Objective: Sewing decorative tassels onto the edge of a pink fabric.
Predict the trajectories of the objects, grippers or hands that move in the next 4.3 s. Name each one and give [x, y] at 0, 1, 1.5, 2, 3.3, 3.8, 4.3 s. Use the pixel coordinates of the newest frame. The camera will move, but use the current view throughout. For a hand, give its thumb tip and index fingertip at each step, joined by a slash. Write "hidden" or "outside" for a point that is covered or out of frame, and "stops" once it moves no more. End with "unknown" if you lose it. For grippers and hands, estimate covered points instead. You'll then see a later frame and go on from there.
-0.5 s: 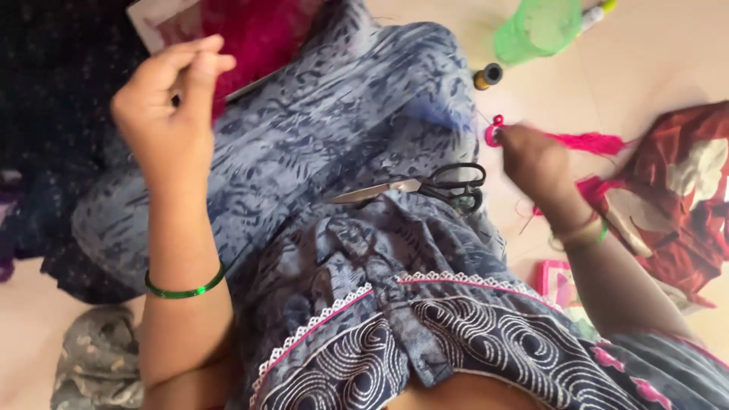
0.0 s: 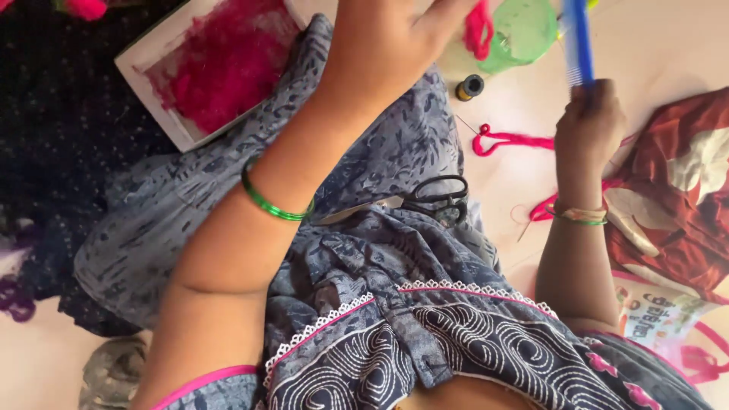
blue plastic comb: [578, 40] [441, 30] [449, 30] [435, 32] [376, 92] [466, 31] [433, 54]
pink thread bundle with needle: hidden [407, 93] [391, 115] [398, 114] [382, 119] [376, 112] [374, 112]
right hand: [572, 91]/[576, 97] [460, 71]/[470, 67] [464, 84]/[465, 80] [446, 86]/[452, 80] [451, 98]/[450, 85] [471, 99]/[466, 89] [469, 112]/[461, 102]

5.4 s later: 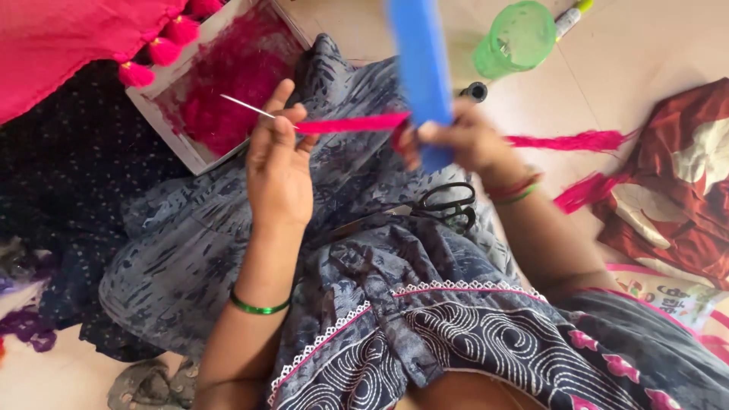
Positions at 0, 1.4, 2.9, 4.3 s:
blue plastic comb: [420, 74] [405, 82] [349, 210] [332, 216]
pink thread bundle with needle: [355, 123] [380, 123] [368, 118] [370, 119]
black-handled scissors: [415, 207] [415, 207] [415, 207] [455, 124]
left hand: [293, 126]/[305, 119] [324, 144]/[329, 154] [296, 150]/[303, 158] [308, 158]/[313, 165]
right hand: [425, 128]/[410, 137] [457, 108]/[458, 99] [434, 175]/[427, 157] [458, 178]/[489, 162]

